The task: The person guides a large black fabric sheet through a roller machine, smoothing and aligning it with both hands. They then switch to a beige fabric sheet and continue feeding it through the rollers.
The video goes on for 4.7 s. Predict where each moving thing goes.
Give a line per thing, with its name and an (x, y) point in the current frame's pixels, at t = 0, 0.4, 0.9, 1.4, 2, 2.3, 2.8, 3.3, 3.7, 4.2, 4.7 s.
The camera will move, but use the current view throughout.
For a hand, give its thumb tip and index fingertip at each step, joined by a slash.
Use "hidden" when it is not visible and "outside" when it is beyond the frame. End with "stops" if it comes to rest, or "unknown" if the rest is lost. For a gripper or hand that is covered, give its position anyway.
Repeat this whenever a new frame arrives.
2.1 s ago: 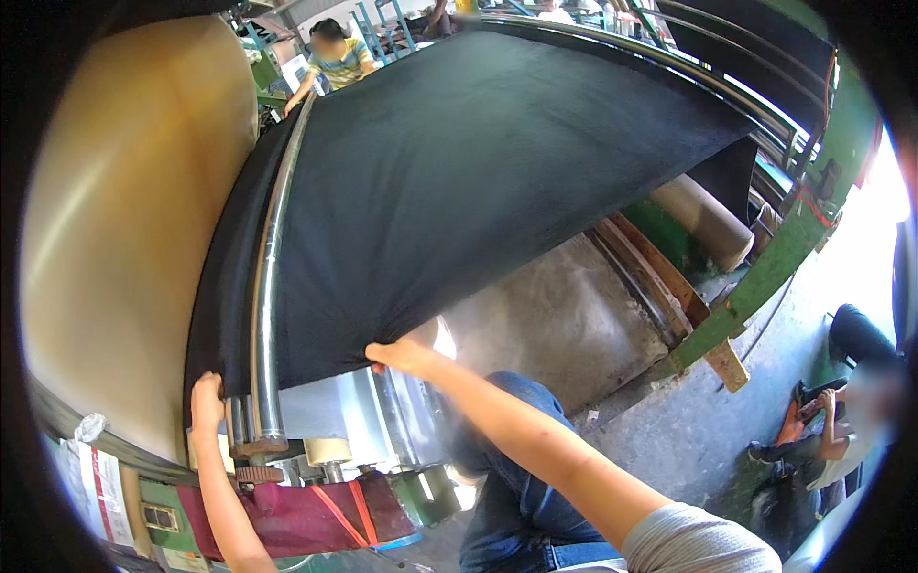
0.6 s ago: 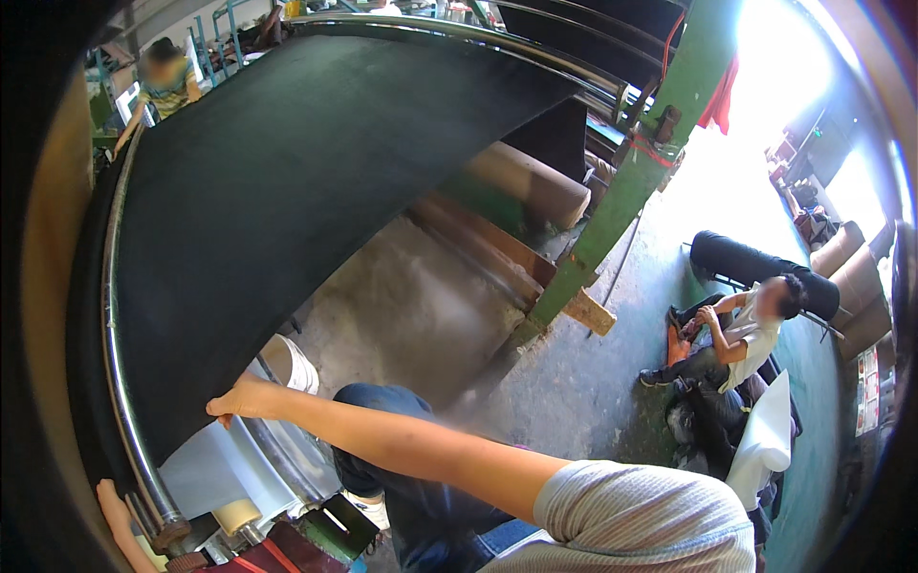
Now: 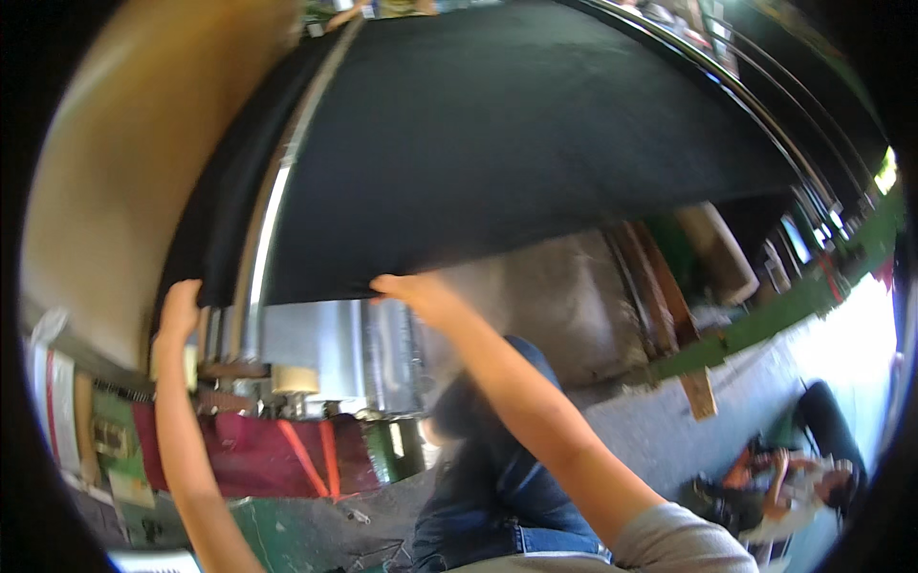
large black fabric sheet: (459, 150) (427, 136) (406, 139) (405, 140) (415, 133) (415, 134) (406, 143) (401, 136) (392, 139) (384, 144) (415, 130)
left hand: (192, 298)/(196, 284) (191, 305)/(195, 297) (186, 313)/(192, 310) (192, 314)/(197, 309) (192, 313)/(198, 308) (194, 299)/(199, 291) (185, 315)/(188, 307) (191, 315)/(196, 310) (201, 292)/(206, 281) (194, 308)/(198, 302) (197, 299)/(201, 296)
right hand: (378, 289)/(377, 287) (417, 240)/(414, 247) (423, 246)/(424, 243) (430, 240)/(431, 239) (423, 239)/(429, 238) (401, 274)/(403, 272) (411, 263)/(415, 259) (440, 239)/(442, 242) (416, 328)/(416, 320) (466, 378)/(472, 371) (432, 415)/(437, 412)

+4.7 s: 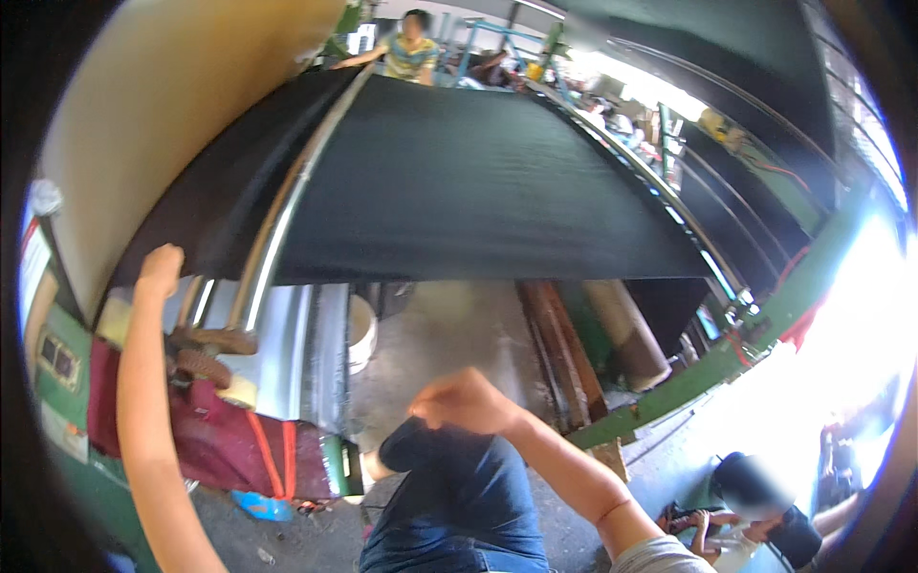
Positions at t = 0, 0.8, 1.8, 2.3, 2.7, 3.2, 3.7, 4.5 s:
large black fabric sheet: (409, 186) (443, 182) (417, 182) (406, 185) (435, 187) (410, 191) (402, 176) (412, 177)
left hand: (164, 270)/(169, 269) (165, 257)/(169, 257) (173, 260)/(179, 256) (169, 258)/(177, 249) (159, 267)/(164, 265) (165, 268)/(171, 267) (151, 269)/(143, 274) (156, 276)/(157, 267)
right hand: (419, 412)/(417, 414) outside outside outside outside (541, 516)/(546, 519) (491, 400)/(482, 407) (454, 316)/(450, 312)

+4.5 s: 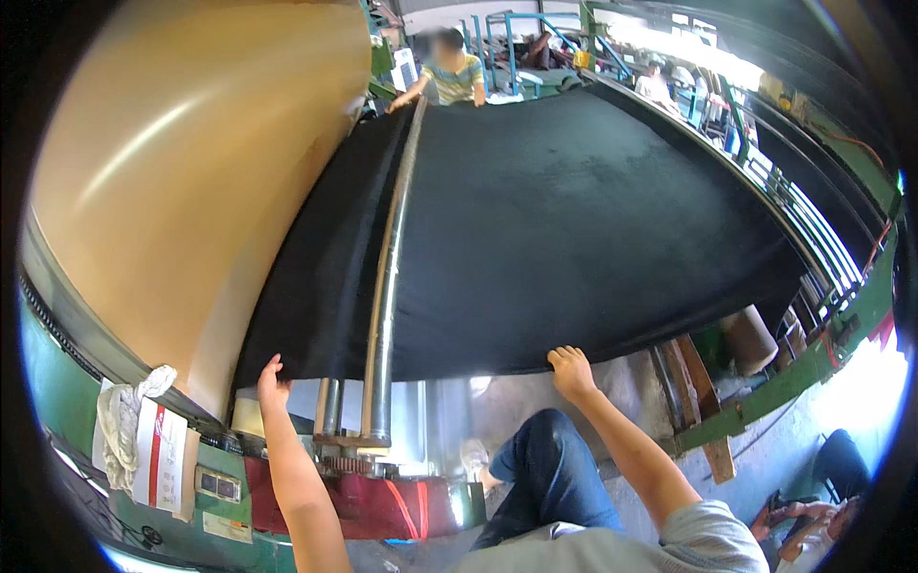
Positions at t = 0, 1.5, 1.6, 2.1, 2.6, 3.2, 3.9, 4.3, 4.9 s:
large black fabric sheet: (495, 236) (556, 245) (559, 251) (568, 241) (497, 260) (490, 277) (501, 289) (494, 279) (480, 300)
left hand: (274, 365)/(273, 356) (241, 374)/(241, 367) (254, 371)/(255, 359) (262, 369)/(264, 353) (234, 380)/(231, 379) (265, 370)/(268, 356) (264, 375)/(263, 361) (267, 363)/(269, 351) (251, 377)/(247, 370)
right hand: (557, 365)/(553, 363) (533, 381)/(532, 377) (525, 385)/(525, 382) (582, 347)/(583, 342) (554, 366)/(552, 364) (601, 334)/(599, 324) (540, 387)/(535, 381) (587, 347)/(578, 333) (536, 378)/(527, 371)

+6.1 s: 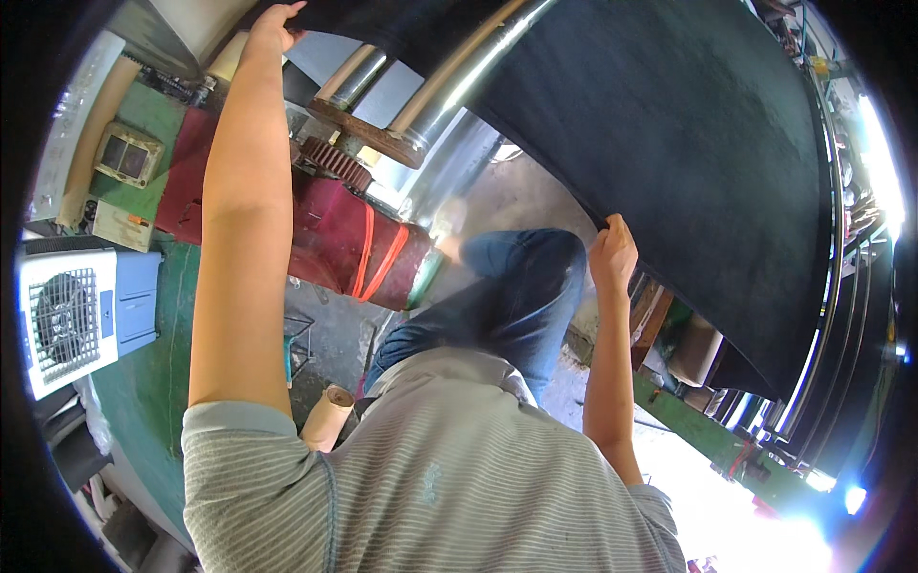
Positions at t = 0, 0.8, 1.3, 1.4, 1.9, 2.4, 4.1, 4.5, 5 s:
large black fabric sheet: (645, 107) (647, 108) (639, 102) (646, 90) (644, 49) (660, 60) (686, 101) stops
left hand: (296, 11)/(291, 6) (278, 17)/(284, 3) (267, 24)/(269, 14) (276, 18)/(271, 20) (298, 18)/(311, 9) (272, 19)/(274, 21) (254, 26)/(259, 23) (295, 15)/(306, 6) (279, 22)/(288, 13)
right hand: (609, 231)/(609, 222) (647, 229)/(651, 216) (585, 204)/(586, 193) (584, 200)/(585, 190) (678, 238)/(681, 230) (610, 215)/(608, 211) (577, 202)/(579, 197) (646, 215)/(648, 208) (609, 220)/(610, 216)

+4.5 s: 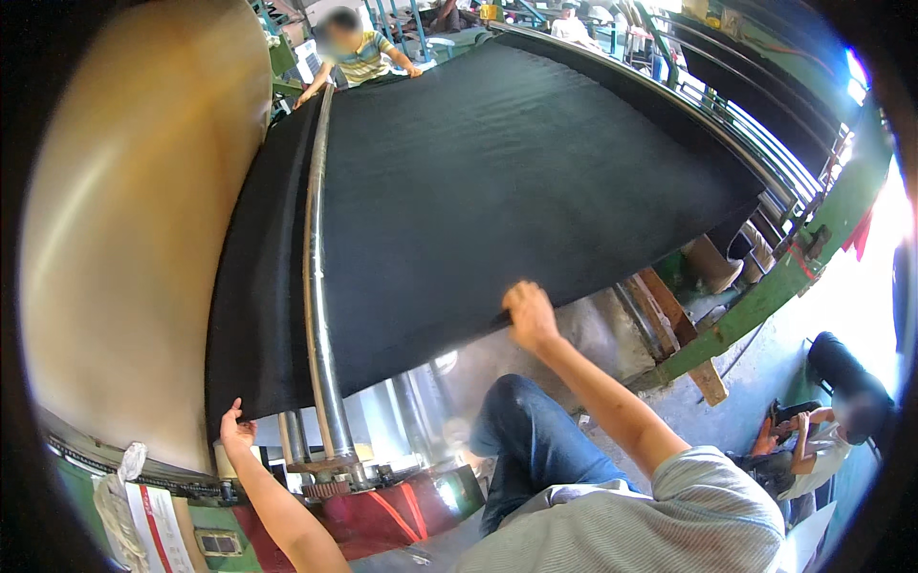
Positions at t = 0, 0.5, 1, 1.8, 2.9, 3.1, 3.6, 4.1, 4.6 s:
large black fabric sheet: (445, 208) (451, 208) (452, 210) (447, 212) (431, 216) (424, 221) (428, 216) (470, 209) (489, 201)
left hand: (236, 407)/(236, 397) (232, 416)/(231, 407) (238, 413)/(235, 400) (224, 426)/(224, 419) (228, 423)/(228, 416) (225, 427)/(226, 420) (226, 425)/(225, 416) (220, 417)/(219, 413) (223, 415)/(221, 404)
right hand: (516, 311)/(513, 306) (510, 340)/(507, 337) (470, 361)/(469, 356) (504, 344)/(501, 342) (517, 331)/(514, 330) (493, 348)/(491, 346) (492, 345)/(490, 343) (530, 322)/(530, 324) (478, 359)/(479, 355)

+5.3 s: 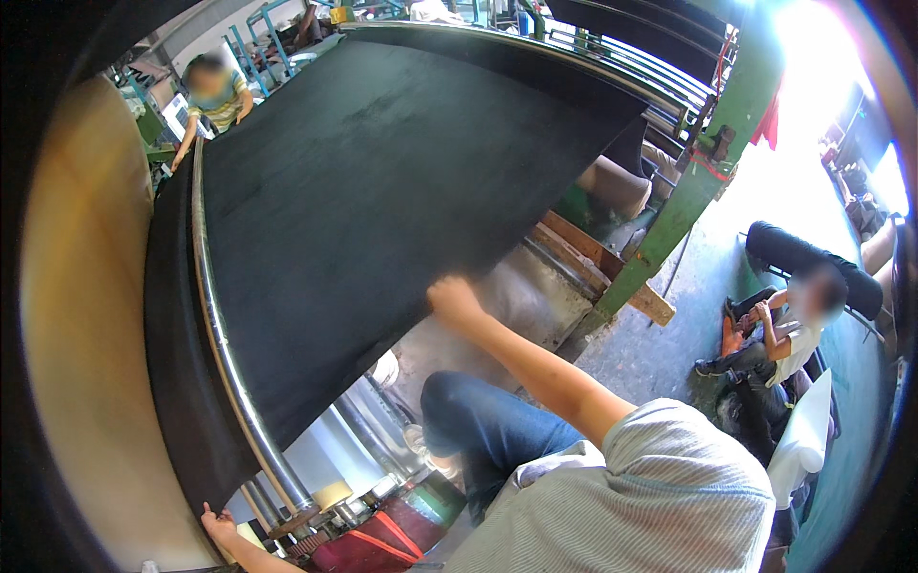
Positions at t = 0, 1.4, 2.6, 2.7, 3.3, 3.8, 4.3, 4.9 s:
right hand: (434, 306)/(433, 305) (422, 337)/(421, 334) (417, 313)/(420, 311) (415, 336)/(418, 335) (381, 394)/(380, 389) (412, 319)/(413, 316) (384, 378)/(383, 374) (407, 336)/(408, 335)

